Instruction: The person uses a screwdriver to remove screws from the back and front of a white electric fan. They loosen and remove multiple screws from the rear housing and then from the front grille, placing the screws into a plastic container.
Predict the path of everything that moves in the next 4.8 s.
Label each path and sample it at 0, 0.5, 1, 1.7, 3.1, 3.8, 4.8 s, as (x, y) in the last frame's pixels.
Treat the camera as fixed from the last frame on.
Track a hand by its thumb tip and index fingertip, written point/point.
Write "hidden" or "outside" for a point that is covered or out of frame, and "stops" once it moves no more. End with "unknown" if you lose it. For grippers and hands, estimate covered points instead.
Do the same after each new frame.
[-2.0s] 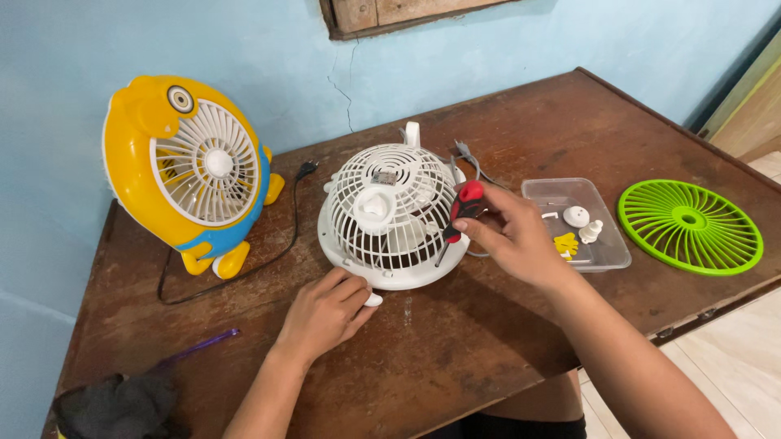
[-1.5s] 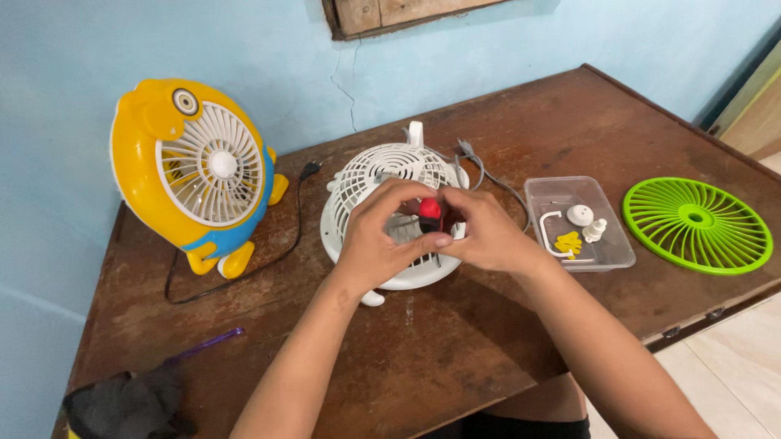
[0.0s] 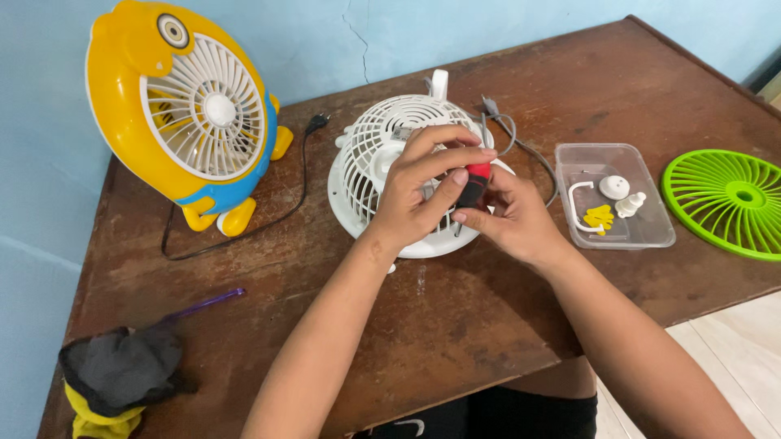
left hand: (468, 176)/(485, 159) (471, 179)/(489, 165) (484, 192)/(489, 166) (484, 196)/(481, 168) (483, 199)/(482, 166) (482, 195)/(479, 168) (468, 179)/(478, 161)

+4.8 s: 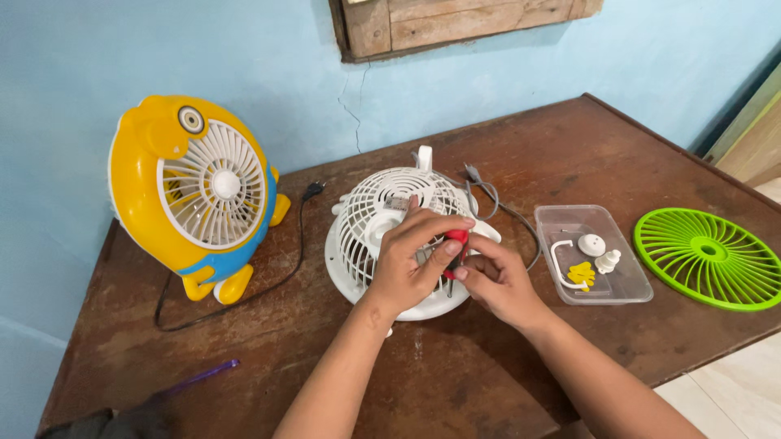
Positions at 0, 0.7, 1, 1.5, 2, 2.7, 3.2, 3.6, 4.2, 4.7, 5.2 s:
red and black screwdriver: (454, 259) (456, 257) (456, 253) (458, 255) (457, 259) (459, 256) (470, 247) (552, 287) (546, 262) (533, 256) (543, 267)
left hand: (461, 244)/(469, 228) (451, 236)/(475, 228) (473, 252)/(474, 227) (463, 249)/(472, 234) (459, 244)/(473, 233) (470, 251)/(481, 231) (457, 238)/(469, 211) (547, 262)/(553, 236) (536, 279)/(547, 265) (532, 275)/(533, 258) (541, 281)/(542, 264)
right hand: (456, 273)/(450, 248) (455, 272)/(445, 257) (449, 271)/(454, 262) (452, 273)/(458, 266) (460, 276)/(459, 267) (451, 275)/(455, 269) (449, 266)/(458, 262) (564, 279)/(565, 249) (625, 276)/(613, 251) (589, 284)/(577, 277) (581, 287)/(576, 277)

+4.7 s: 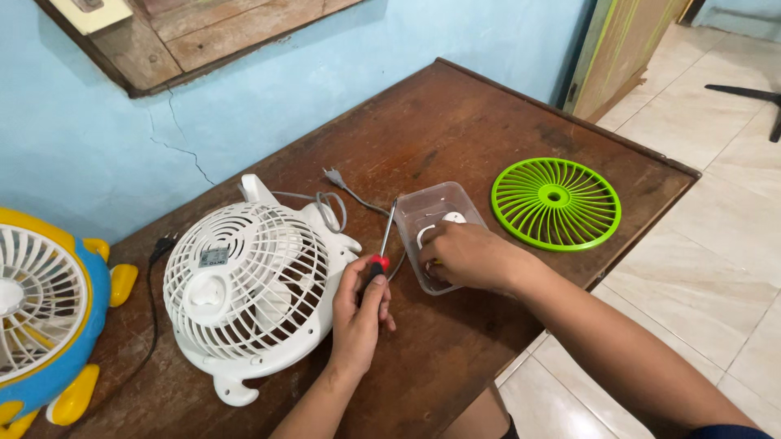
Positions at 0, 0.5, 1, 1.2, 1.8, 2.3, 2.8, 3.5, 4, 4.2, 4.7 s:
red and black screwdriver: (379, 261) (389, 270) (344, 314) (245, 367) outside outside outside outside outside outside (90, 392)
small metal screw: hidden hidden hidden (338, 286) (237, 361) (221, 368) (217, 369) (218, 376) (215, 388) (207, 402) hidden
left hand: (380, 282)/(382, 261) (389, 286)/(388, 267) (344, 329)/(340, 301) (247, 380)/(243, 354) outside/(123, 436) outside outside outside outside outside/(12, 421) (96, 399)/(42, 349)
right hand: (436, 274)/(426, 268) (431, 278)/(426, 268) (405, 264)/(406, 255) (348, 291)/(343, 283) (245, 352)/(237, 345) (236, 362)/(227, 358) (231, 360)/(224, 360) (230, 374)/(223, 371) (226, 387)/(220, 382) (217, 400)/(210, 395) (225, 414)/(218, 395)

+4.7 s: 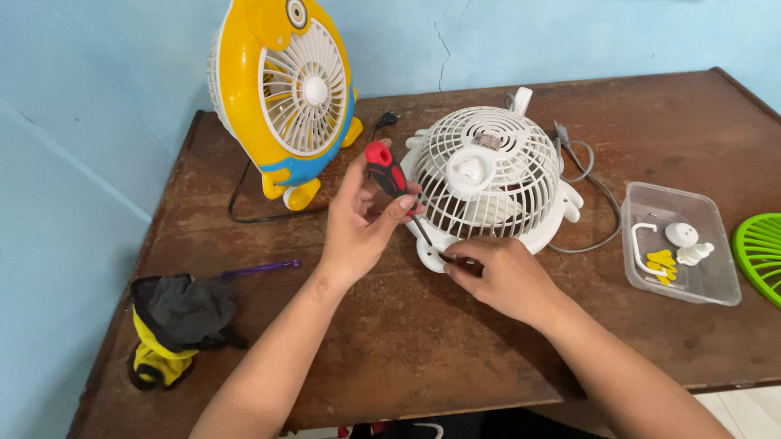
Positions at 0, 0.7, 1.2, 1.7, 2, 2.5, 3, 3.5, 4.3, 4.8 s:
red and black screwdriver: (399, 193) (412, 200) (418, 207) (471, 213) (493, 215) (501, 212) (502, 211) (500, 208) (507, 211) (509, 218)
white electric fan: (483, 183) (489, 183) (478, 184) (506, 183) stops
left hand: (408, 200)/(384, 145) (426, 217)/(409, 160) (430, 224)/(414, 169) (475, 233)/(475, 176) (491, 232)/(504, 190) (488, 236)/(473, 191) (478, 275)/(476, 248) stops
right hand: (451, 269)/(449, 253) (444, 286)/(452, 256) (434, 280)/(459, 264) (481, 285)/(501, 268) (517, 243)/(512, 224) (507, 199)/(502, 170) (518, 207)/(508, 175) (509, 203)/(506, 166) (497, 212)/(514, 176) (487, 213)/(506, 185)

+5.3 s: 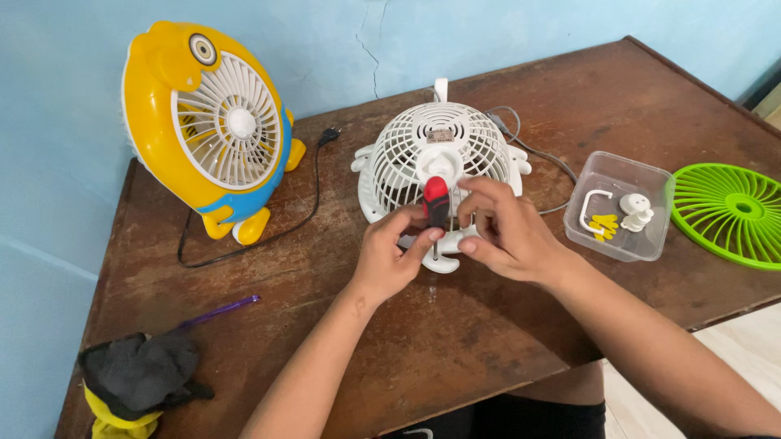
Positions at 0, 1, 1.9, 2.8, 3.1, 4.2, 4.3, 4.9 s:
left hand: (438, 233)/(432, 217) (447, 211)/(438, 172) (462, 215)/(441, 176) (440, 208)/(444, 182) (448, 213)/(443, 182) (452, 219)/(448, 172) (454, 218)/(448, 172) (459, 215)/(448, 168)
right hand: (456, 244)/(459, 192) (457, 271)/(454, 260) (448, 274)/(453, 270) (443, 273)/(452, 266) (444, 273)/(451, 266) (445, 275)/(451, 266) (445, 276)/(451, 265) (446, 274)/(458, 261)

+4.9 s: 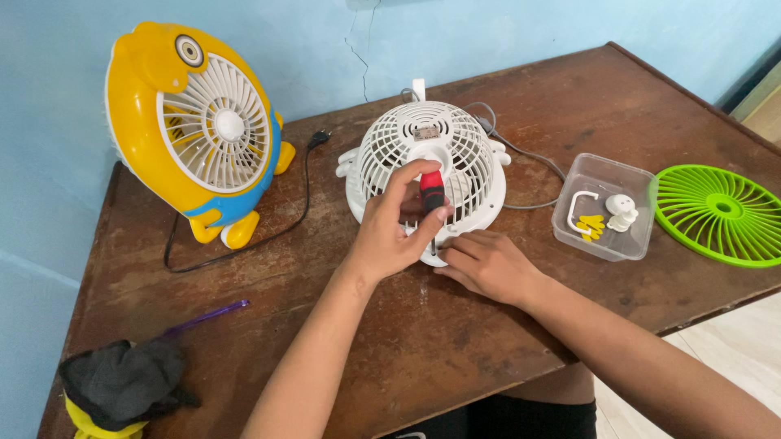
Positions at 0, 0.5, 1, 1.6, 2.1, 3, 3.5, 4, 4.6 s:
white electric fan: (426, 174) (424, 173) (403, 172) (403, 173) (403, 172) stops
left hand: (448, 214)/(435, 166) (444, 211)/(435, 163) (445, 203)/(437, 158) (437, 203)/(432, 155) (439, 207)/(428, 157) (435, 216)/(421, 179) (437, 224)/(426, 195) (435, 226)/(413, 201) (431, 230)/(427, 211)
right hand: (439, 273)/(450, 260) (443, 273)/(447, 236) (443, 268)/(443, 246) (443, 267)/(443, 244) (442, 267)/(445, 243) (412, 175)/(406, 161) (416, 186)/(403, 170) (409, 193)/(409, 167) (428, 190)/(414, 166)

